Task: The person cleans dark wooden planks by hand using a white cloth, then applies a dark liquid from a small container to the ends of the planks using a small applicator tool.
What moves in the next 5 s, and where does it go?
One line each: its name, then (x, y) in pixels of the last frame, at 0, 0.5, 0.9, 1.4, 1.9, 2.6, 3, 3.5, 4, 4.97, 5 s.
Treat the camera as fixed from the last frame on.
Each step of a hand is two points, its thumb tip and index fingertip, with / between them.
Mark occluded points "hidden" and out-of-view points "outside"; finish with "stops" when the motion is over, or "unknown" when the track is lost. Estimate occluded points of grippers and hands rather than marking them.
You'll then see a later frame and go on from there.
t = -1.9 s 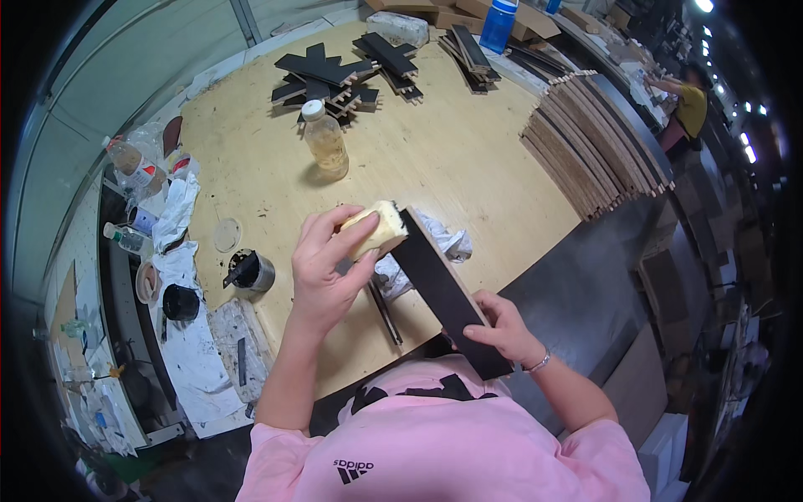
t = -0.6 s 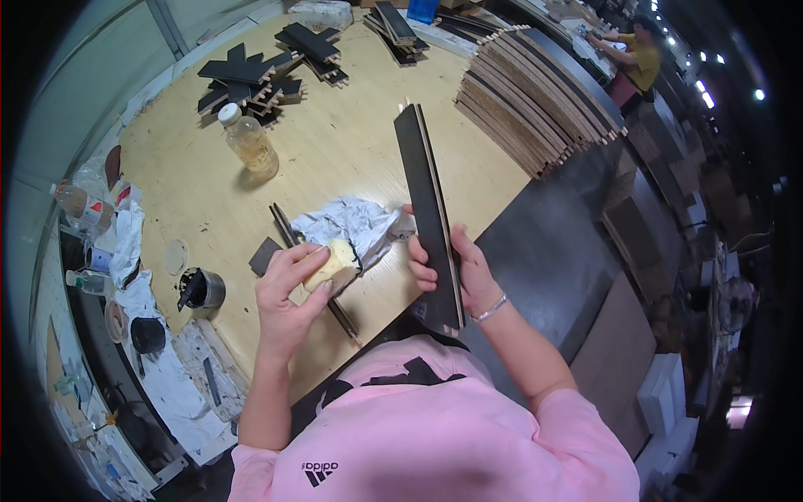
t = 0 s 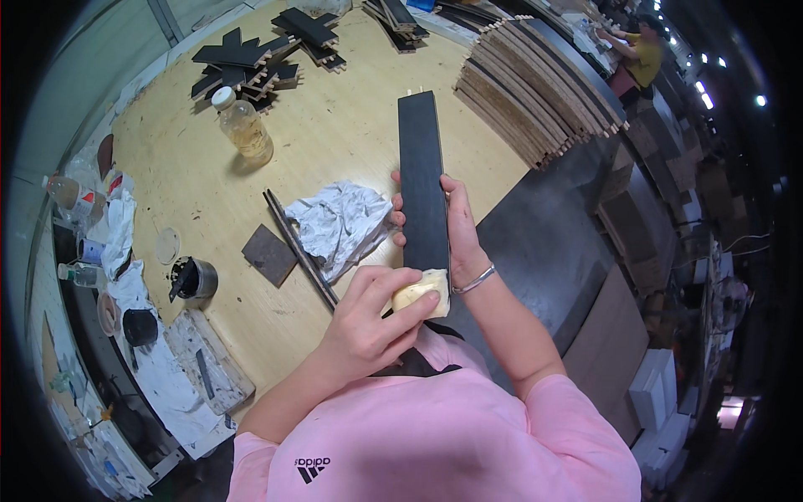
dark wooden plank with dowels: (423, 191) (434, 186) (426, 190) (417, 273) (417, 265) (412, 270) (455, 278) (463, 275) (462, 251) (506, 178) (502, 178)
yellow sponge applicator: (424, 294) (370, 286) (359, 275) (351, 209) (318, 241) (173, 367) stops
white cloth: (339, 223) (339, 223) (339, 223) (339, 223) (339, 223) (339, 223) (360, 220) (450, 212) (425, 232) (419, 212) (434, 198)
left hand: (408, 319)/(430, 296) (372, 312)/(391, 290) (351, 303)/(365, 275) (346, 241)/(350, 203) (317, 265)/(311, 231) (243, 300)/(229, 278) (367, 251)/(370, 226) (427, 246)/(424, 221) (387, 267)/(382, 258) (390, 258)/(413, 229) (402, 244)/(425, 212)
right hand: (443, 177)/(397, 177) (453, 172)/(409, 171) (447, 193)/(407, 197) (432, 267)/(416, 293) (433, 270)/(422, 295) (419, 302)/(415, 297) (458, 311)/(454, 303) (461, 301)/(457, 297) (462, 283)/(461, 271) (538, 166)/(488, 154) (533, 167)/(482, 156)

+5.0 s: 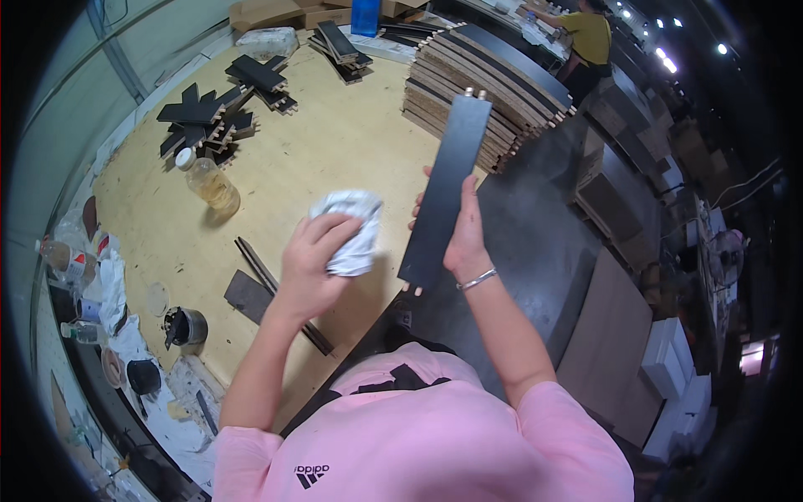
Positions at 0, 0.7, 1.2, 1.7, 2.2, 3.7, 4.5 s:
dark wooden plank with dowels: (445, 191) (419, 202) (389, 223) (388, 219) (411, 199) (370, 211) (370, 211)
white cloth: (351, 231) (373, 272) (357, 283) (345, 305) (302, 300) (333, 223) (316, 209)
left hand: (357, 272)/(372, 239) (382, 294)/(387, 283) (368, 294)/(372, 287) (367, 315)/(371, 305) (311, 305)/(315, 291) (312, 253)/(304, 255) (300, 251)/(271, 226)
right hand: (472, 174)/(422, 174) (449, 180)/(397, 186) (415, 195)/(369, 209) (408, 195)/(361, 212) (448, 169)/(392, 174) (352, 230)/(349, 219) (310, 231)/(303, 237)

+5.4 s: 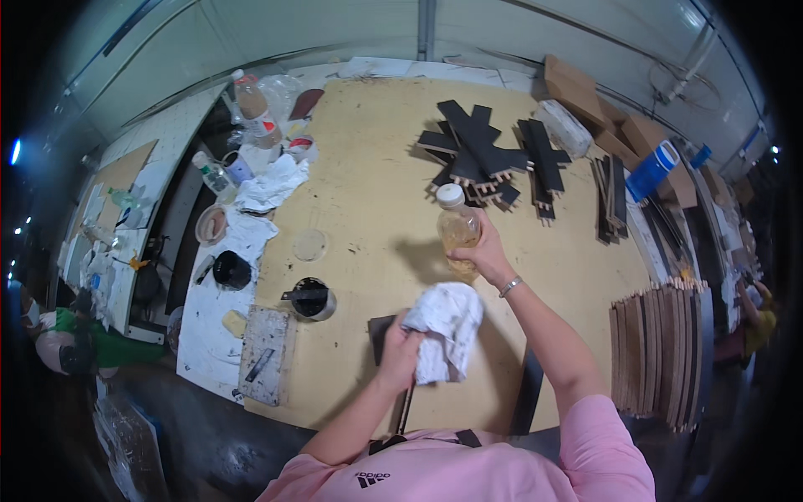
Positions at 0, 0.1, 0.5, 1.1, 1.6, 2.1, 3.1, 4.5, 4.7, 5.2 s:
dark wooden plank with dowels: (529, 389) (529, 389) (529, 389) (529, 389) (529, 389) (529, 389) (529, 372) (532, 395) (529, 408) (517, 415)
white cloth: (444, 329) (433, 317) (466, 341) (461, 348) (460, 351) (412, 347) (497, 376) (422, 346) (470, 356) (478, 389)
clear bottle of yellowish liquid with white cap: (459, 232) (476, 251) (518, 325) (543, 329) (540, 327) (448, 221) (439, 231) stops
left hand: (428, 327)/(429, 314) (419, 317)/(420, 304) (453, 322)/(460, 297) (450, 327)/(461, 312) (445, 329)/(459, 316) (379, 330)/(392, 310) (489, 411)/(515, 408) (422, 342)/(434, 316) (459, 367)/(474, 351) (488, 399)/(511, 384)
right hand: (450, 258)/(462, 213) (470, 278)/(479, 229) (521, 343)/(520, 304) (549, 338)/(545, 314) (545, 333)/(540, 310) (435, 251)/(445, 206) (492, 429)/(518, 423) (515, 401)/(523, 377) (505, 415)/(529, 384) (492, 418)/(519, 393)

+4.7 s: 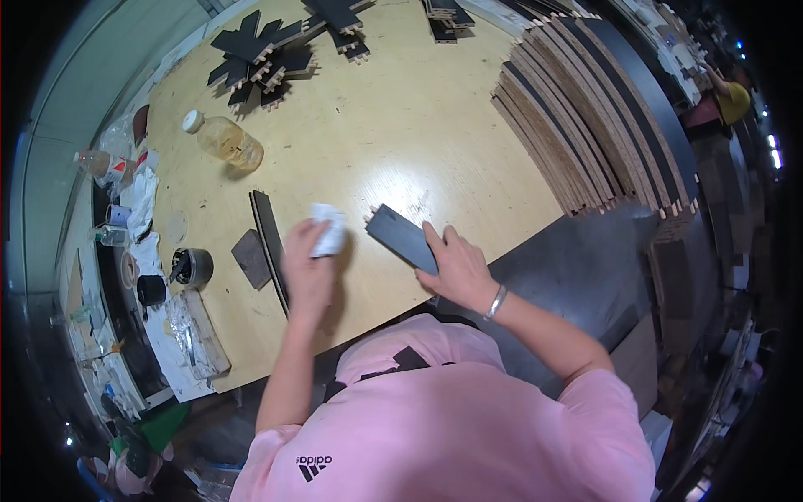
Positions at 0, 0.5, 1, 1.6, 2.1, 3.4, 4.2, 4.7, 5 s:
dark wooden plank with dowels: (424, 255) (426, 268) (422, 264) (421, 265) (425, 267) (419, 266) (407, 347) (411, 309) (412, 303)
white cloth: (326, 231) (370, 260) (357, 241) (339, 229) (356, 253) (326, 228) (294, 268) (371, 285) (354, 275)
left hand: (323, 248)/(326, 224) (394, 265)/(405, 237) (381, 240)/(389, 212) (360, 220)/(366, 193) (386, 248)/(400, 228) (347, 208)/(349, 191) (284, 233)/(290, 211) (389, 281)/(403, 266) (382, 263)/(389, 250)
right hand: (421, 275)/(426, 227) (413, 283)/(427, 241) (413, 285)/(425, 244) (412, 285)/(425, 244) (413, 284)/(427, 245) (411, 284)/(422, 244) (409, 352)/(434, 300) (407, 316)/(429, 275) (406, 320)/(427, 279)

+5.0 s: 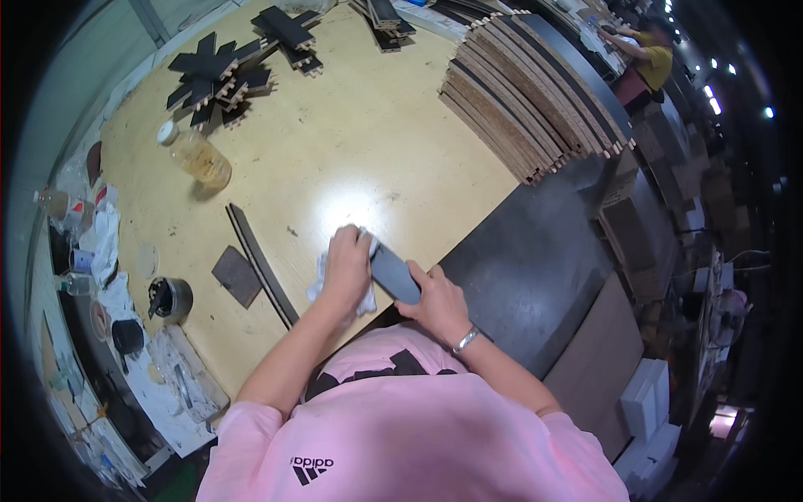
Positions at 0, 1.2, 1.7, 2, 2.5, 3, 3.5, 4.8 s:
dark wooden plank with dowels: (405, 286) (389, 232) stops
white cloth: (341, 274) (339, 272) (333, 255) (304, 271) (301, 273) (299, 235) (277, 240) (290, 237)
clear bottle of yellowish liquid with white cap: (197, 156) (197, 156) (197, 156) (197, 156) (197, 156) (197, 156) (190, 153) (302, 152)
left hand: (366, 256)/(371, 243) (301, 259)/(300, 253) (241, 246)/(268, 246) (230, 244)/(263, 237) (220, 266)/(246, 258) (313, 239)/(301, 218) (269, 242)/(271, 227) (248, 225)/(264, 205)
right hand: (400, 308)/(411, 264) (360, 233)/(361, 237) (397, 207)/(395, 193) (346, 237)/(337, 229) (335, 229)/(335, 229) (286, 177)/(286, 182) (200, 183)/(199, 143) (344, 148)/(307, 132)

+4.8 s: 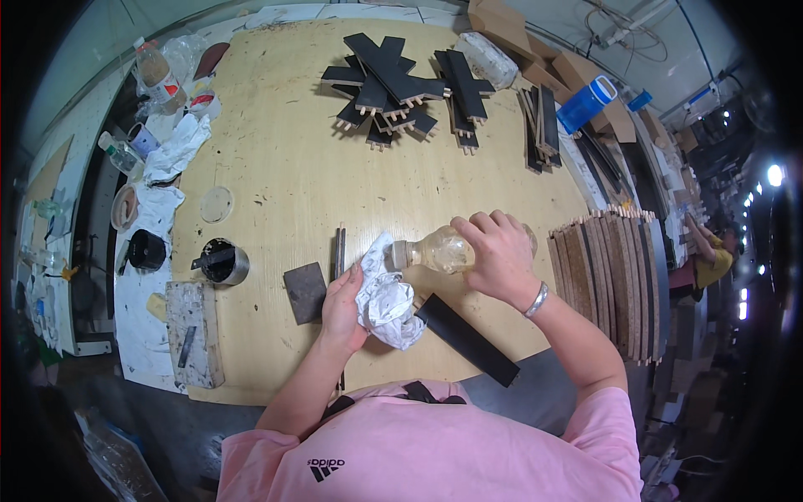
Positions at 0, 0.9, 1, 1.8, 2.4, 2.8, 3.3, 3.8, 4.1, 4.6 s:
dark wooden plank with dowels: (468, 339) (468, 339) (468, 339) (467, 342) (468, 351) (470, 352) (471, 353) (472, 353) (470, 352) (478, 375)
white cloth: (388, 299) (371, 294) (368, 299) (394, 310) (381, 295) (373, 290) (386, 309) (380, 294) (366, 268) (408, 336)
clear bottle of yellowish liquid with white cap: (454, 250) (403, 185) (392, 165) (360, 158) stops
left hand: (357, 265)/(378, 254) (338, 270)/(362, 261) (334, 272)/(358, 262) (402, 297)/(407, 277) (424, 326)/(432, 306) (415, 309)/(419, 288) (425, 330)/(432, 308) (415, 317)/(423, 299) (381, 288)/(379, 271) (450, 351)/(465, 336)
right hand: (479, 260)/(461, 229) (412, 216)/(414, 178) (378, 197)/(391, 152) (465, 372)/(479, 340) (452, 370)/(468, 343) (451, 369)/(467, 342) (451, 368)/(467, 342) (452, 368)/(468, 342) (451, 366)/(467, 340) (473, 365)/(454, 373)

